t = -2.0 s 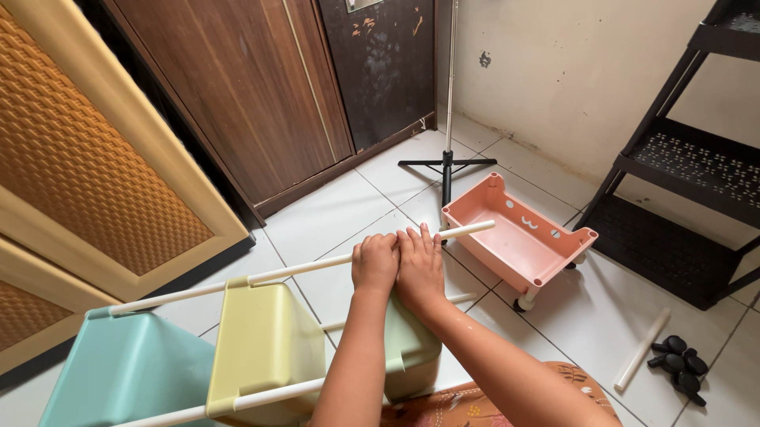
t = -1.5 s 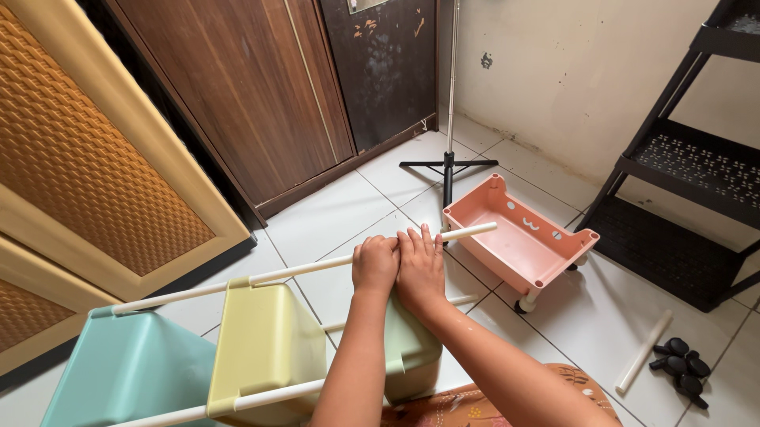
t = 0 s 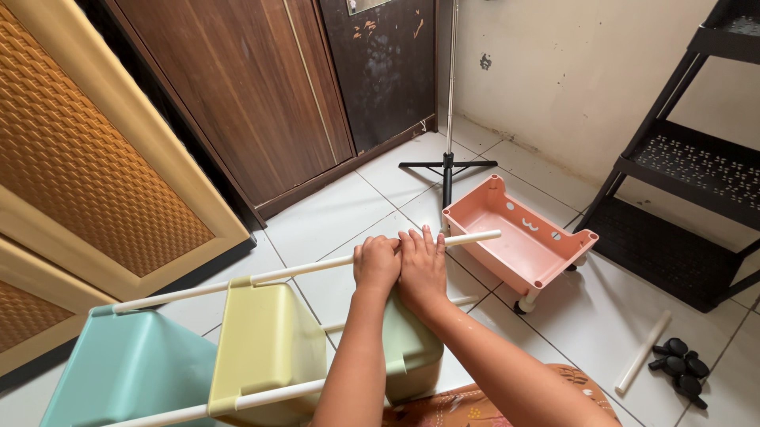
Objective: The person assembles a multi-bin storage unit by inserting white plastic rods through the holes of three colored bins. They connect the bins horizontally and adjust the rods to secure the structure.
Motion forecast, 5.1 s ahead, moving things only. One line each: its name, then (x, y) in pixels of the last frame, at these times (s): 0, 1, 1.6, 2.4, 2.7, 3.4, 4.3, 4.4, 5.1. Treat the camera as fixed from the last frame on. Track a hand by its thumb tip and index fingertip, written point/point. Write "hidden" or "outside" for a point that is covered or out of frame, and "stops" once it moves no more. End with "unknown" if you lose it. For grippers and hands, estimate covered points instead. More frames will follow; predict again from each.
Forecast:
right hand: (400, 260)/(405, 233) (399, 260)/(405, 233) (399, 262)/(405, 235) (401, 265)/(406, 237) (400, 262)/(405, 237) (431, 252)/(422, 242) (428, 256)/(417, 240) (432, 255)/(421, 240) (421, 259)/(429, 253)

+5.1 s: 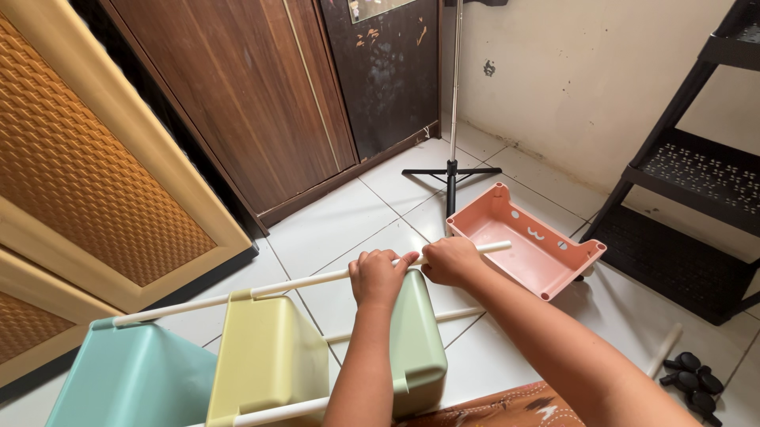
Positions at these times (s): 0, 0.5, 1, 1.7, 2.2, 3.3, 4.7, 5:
three-bin storage rack: (270, 359) (269, 358) (271, 356) (283, 336) (283, 336) (283, 336) (271, 334) (272, 334)
white plastic rod: (464, 251) (465, 247) (473, 252) (545, 302) (632, 326) (648, 352) stops
left hand: (418, 256)/(398, 264) (421, 260)/(401, 263) (414, 257)/(409, 244) (550, 282)/(545, 245) (614, 353)/(622, 330) (604, 326)/(599, 316) (395, 260)/(365, 263) (388, 272)/(373, 281)
right hand: (428, 268)/(435, 262) (427, 264)/(427, 255) (448, 259)/(450, 251) (550, 287)/(537, 278) (641, 348)/(651, 333) (597, 321)/(619, 296) (403, 316)/(433, 264) (404, 339)/(426, 270)

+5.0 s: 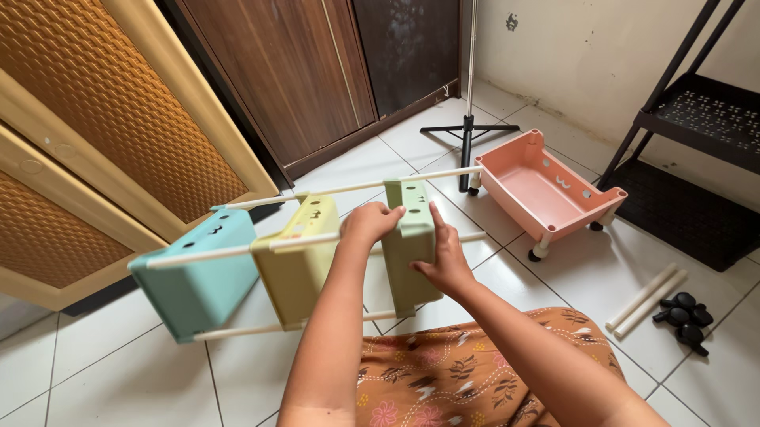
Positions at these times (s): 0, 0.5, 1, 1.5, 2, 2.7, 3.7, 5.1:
three-bin storage rack: (299, 261) (304, 273) (298, 271) (301, 281) (307, 276) (308, 271) (300, 263) (302, 255)
white plastic rod: (439, 174) (439, 174) (439, 174) (434, 150) (453, 166) (470, 184) (476, 220) (477, 217)
left hand: (401, 210)/(387, 221) (415, 243)/(413, 239) (422, 252)/(417, 251) (433, 273)/(426, 268) (399, 232)/(382, 214) (401, 208)/(384, 197) (396, 214)/(369, 202) (397, 216)/(374, 202)
right hand: (413, 268)/(434, 206) (421, 286)/(431, 232) (423, 246)/(434, 219) (399, 204)/(418, 151) (416, 211)/(433, 170) (422, 221)/(439, 183) (424, 254)/(442, 234) (419, 249)/(440, 222)

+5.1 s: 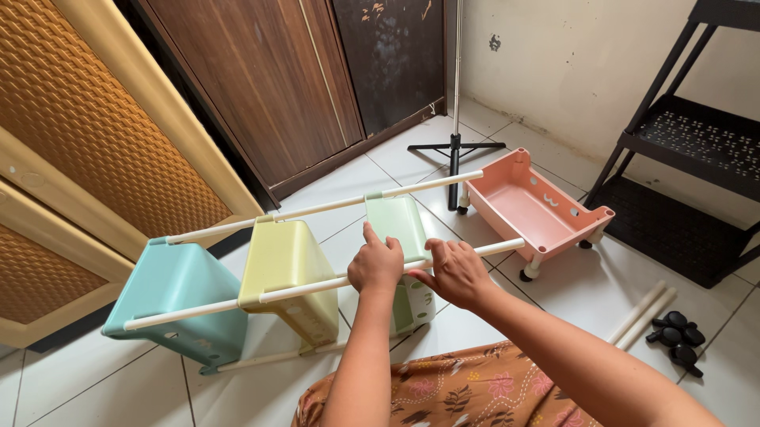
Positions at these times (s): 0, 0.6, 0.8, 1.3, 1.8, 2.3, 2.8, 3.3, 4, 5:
three-bin storage rack: (289, 282) (287, 283) (287, 283) (283, 300) (279, 312) (280, 311) (275, 304) (274, 309) (276, 304) (277, 302)
white plastic rod: (470, 254) (472, 255) (473, 255) (471, 261) (466, 266) (473, 239) (371, 186) (362, 193) stops
white plastic rod: (433, 184) (433, 184) (433, 184) (433, 184) (433, 184) (433, 184) (433, 184) (412, 186) (422, 191) (424, 190)
left hand: (387, 240)/(364, 226) (388, 242)/(363, 227) (387, 242)/(362, 227) (376, 259)/(358, 237) (373, 266)/(357, 246) (380, 249)/(369, 225) (372, 209)/(362, 214) (363, 214)/(355, 218) stops
right hand: (411, 275)/(431, 246) (412, 270)/(426, 249) (412, 270)/(424, 251) (412, 283)/(423, 260) (420, 292)/(431, 275) (443, 254)/(444, 245) (411, 211)/(403, 181) (402, 218)/(401, 203) (403, 211)/(408, 218) (397, 210)/(412, 213)

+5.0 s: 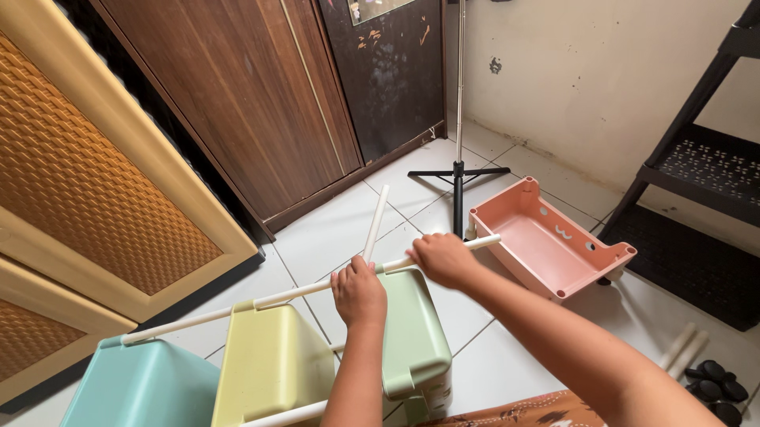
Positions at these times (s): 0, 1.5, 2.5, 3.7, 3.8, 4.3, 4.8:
right hand: (407, 256)/(423, 257) (389, 259)/(413, 265) (398, 251)/(413, 259) stops

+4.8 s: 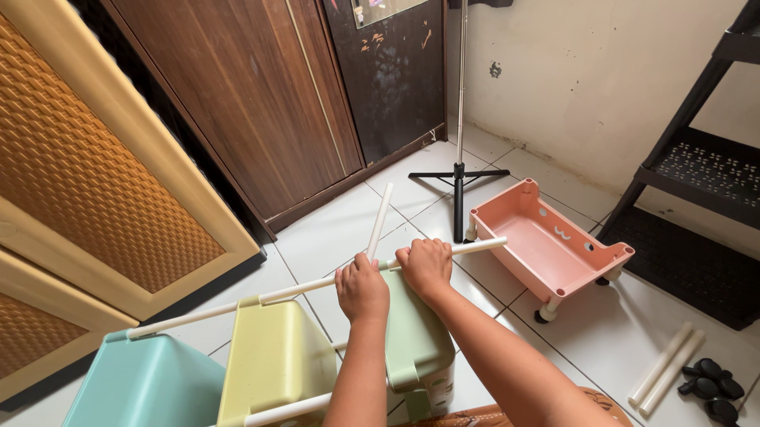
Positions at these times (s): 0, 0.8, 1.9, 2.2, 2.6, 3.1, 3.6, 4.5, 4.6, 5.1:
white plastic rod: (376, 231) (377, 232) (375, 232) (369, 228) (349, 234) (364, 245) (379, 239) (376, 236) (376, 236) (392, 227)
white plastic rod: (450, 251) (450, 251) (486, 231) (413, 210) (379, 242) (377, 248) (386, 239) (383, 236) (384, 236) (401, 227)
left hand: (375, 261)/(366, 265) (375, 263)/(366, 265) (374, 264)/(365, 266) (372, 259)/(363, 262) (357, 257)/(358, 263) (374, 280)/(365, 279) (373, 281)/(363, 258) (380, 283)/(362, 249) (380, 282)/(362, 248) (389, 275)/(377, 235)
right hand: (404, 250)/(414, 259) (405, 249)/(414, 259) (476, 240)/(479, 229) (417, 223)/(415, 213) (374, 250)/(374, 239) (373, 256)/(381, 241) (366, 260)/(386, 232) (371, 258)/(369, 252) (373, 258)/(370, 252) (387, 246)/(379, 239)

